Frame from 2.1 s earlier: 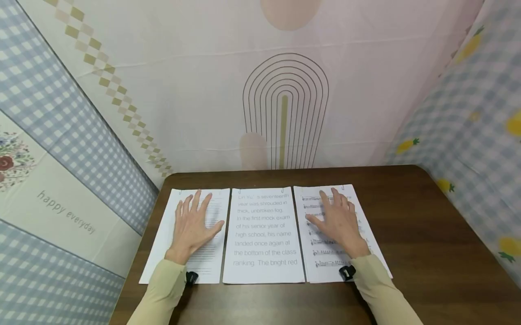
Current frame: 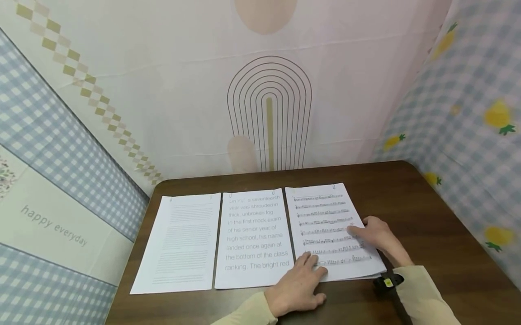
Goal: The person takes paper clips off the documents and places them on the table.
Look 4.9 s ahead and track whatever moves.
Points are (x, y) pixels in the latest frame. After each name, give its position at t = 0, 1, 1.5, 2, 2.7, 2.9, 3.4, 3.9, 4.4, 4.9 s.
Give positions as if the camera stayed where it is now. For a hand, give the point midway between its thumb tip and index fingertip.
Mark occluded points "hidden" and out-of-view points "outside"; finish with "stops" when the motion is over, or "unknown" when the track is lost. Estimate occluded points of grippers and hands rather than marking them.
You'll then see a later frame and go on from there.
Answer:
sheet music stack: (330, 231) (331, 230) (333, 224) (317, 228) (299, 242) (296, 247) (291, 250) (293, 259) (294, 263) (298, 265)
blue paper clip: (335, 186) (337, 186) (343, 170) (325, 169) (306, 178) (303, 184) (303, 189) (311, 199) (317, 203) (319, 204)
yellow paper clip: hidden hidden (296, 182) (274, 180) (253, 190) (252, 194) (250, 194) (257, 200) (259, 204) (264, 206)
left hand: (327, 284) (326, 276) (287, 223) (271, 217) (266, 228) (266, 232) (263, 237) (267, 246) (268, 250) (271, 252)
right hand: (358, 227) (358, 229) (361, 226) (345, 228) (327, 239) (323, 244) (324, 241) (327, 201) (316, 203) (318, 205)

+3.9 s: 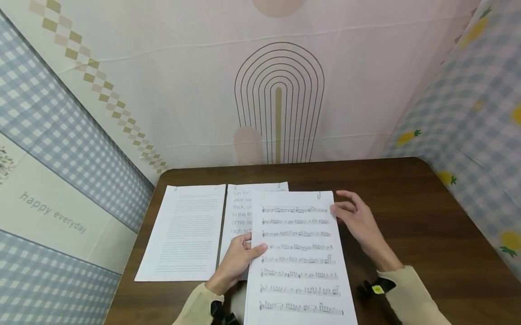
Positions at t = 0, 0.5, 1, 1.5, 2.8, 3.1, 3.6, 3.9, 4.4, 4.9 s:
blue paper clip: (318, 195) (323, 200) (326, 200) (338, 198) (372, 216) stops
yellow paper clip: (262, 194) (264, 199) (269, 201) (272, 203) (264, 199) stops
right hand: (334, 198) (323, 200) (324, 201) (337, 196) (374, 213) (372, 214) (370, 215) (371, 216) (368, 206) (335, 192)

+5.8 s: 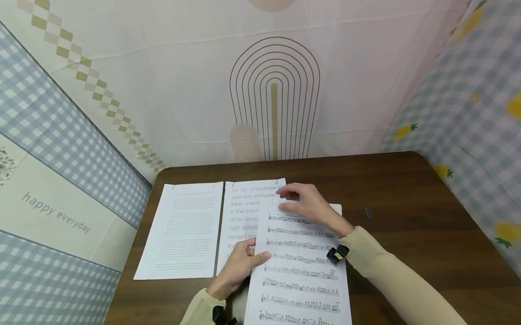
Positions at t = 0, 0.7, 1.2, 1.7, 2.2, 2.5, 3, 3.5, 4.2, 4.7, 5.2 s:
sheet music stack: (300, 262) (302, 263) (303, 263) (304, 263) (306, 263) (308, 264) (309, 264) (311, 268) (308, 268) stops
yellow paper clip: (271, 202) (273, 201) (273, 201) (274, 201) (276, 201) (277, 201) (278, 202) (282, 196) (312, 191) (343, 197) (366, 201)
left hand: (274, 249) (276, 248) (277, 248) (280, 250) (281, 250) (282, 250) (283, 250) (285, 255) (282, 258) (279, 255) (278, 254)
right hand: (281, 200) (274, 203) (274, 204) (275, 203) (278, 203) (278, 203) (279, 203) (284, 198) (311, 193) (342, 196) (366, 200)

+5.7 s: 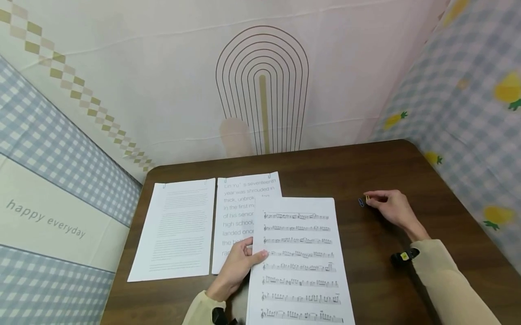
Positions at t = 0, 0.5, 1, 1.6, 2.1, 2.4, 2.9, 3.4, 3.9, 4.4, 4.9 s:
sheet music stack: (298, 259) (296, 257) (296, 255) (296, 254) (296, 254) (296, 254) (299, 247) (305, 240) (314, 229) (326, 220) (329, 213)
left hand: (272, 247) (270, 244) (270, 243) (269, 243) (270, 243) (270, 242) (270, 235) (275, 229) (284, 217) (284, 219) (240, 216)
right hand: (367, 197) (366, 198) (365, 198) (365, 198) (365, 197) (364, 196) (346, 216) (337, 236) (345, 236) (354, 227) (356, 219)

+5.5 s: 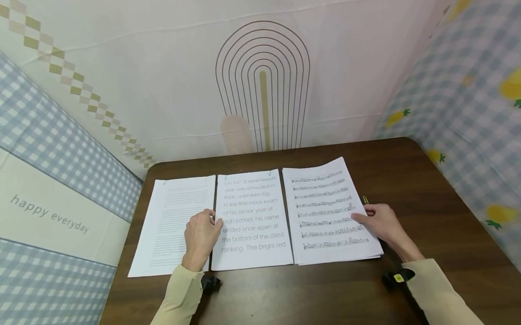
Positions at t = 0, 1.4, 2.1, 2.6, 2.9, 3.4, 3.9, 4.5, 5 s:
large-print text document: (252, 218) (252, 218) (252, 217) (250, 218) (249, 217) (244, 215) (264, 226) (271, 234) (275, 235)
dark green paper clip: (269, 172) (269, 172) (269, 172) (268, 173) (265, 173) (262, 164) (292, 169) (300, 173) (300, 176)
left hand: (218, 217) (222, 218) (225, 226) (222, 225) (222, 218) (218, 221) (236, 230) (243, 237) (249, 239)
right hand: (354, 214) (361, 220) (357, 223) (346, 232) (340, 232) (330, 219) (312, 181) (300, 173) (299, 177)

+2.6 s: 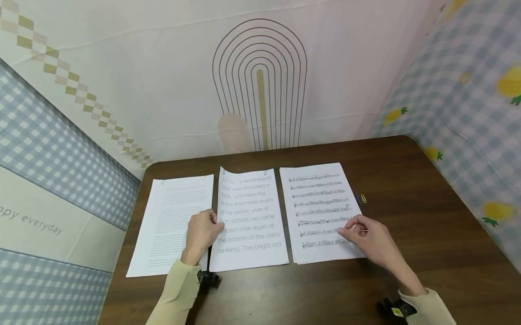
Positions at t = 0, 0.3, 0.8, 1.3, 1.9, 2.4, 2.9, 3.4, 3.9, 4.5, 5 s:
large-print text document: (248, 218) (247, 217) (242, 214) (261, 226) (268, 233) (272, 234) (274, 238) stops
dark green paper clip: (265, 172) (263, 172) (260, 163) (291, 169) (299, 172) (298, 175) (300, 176) (302, 179) stops
left hand: (220, 224) (220, 218) (217, 220) (234, 230) (241, 236) (247, 239) (248, 243) stops
right hand: (344, 230) (338, 231) (328, 218) (310, 180) (298, 172) (297, 176) (299, 177) (301, 179) stops

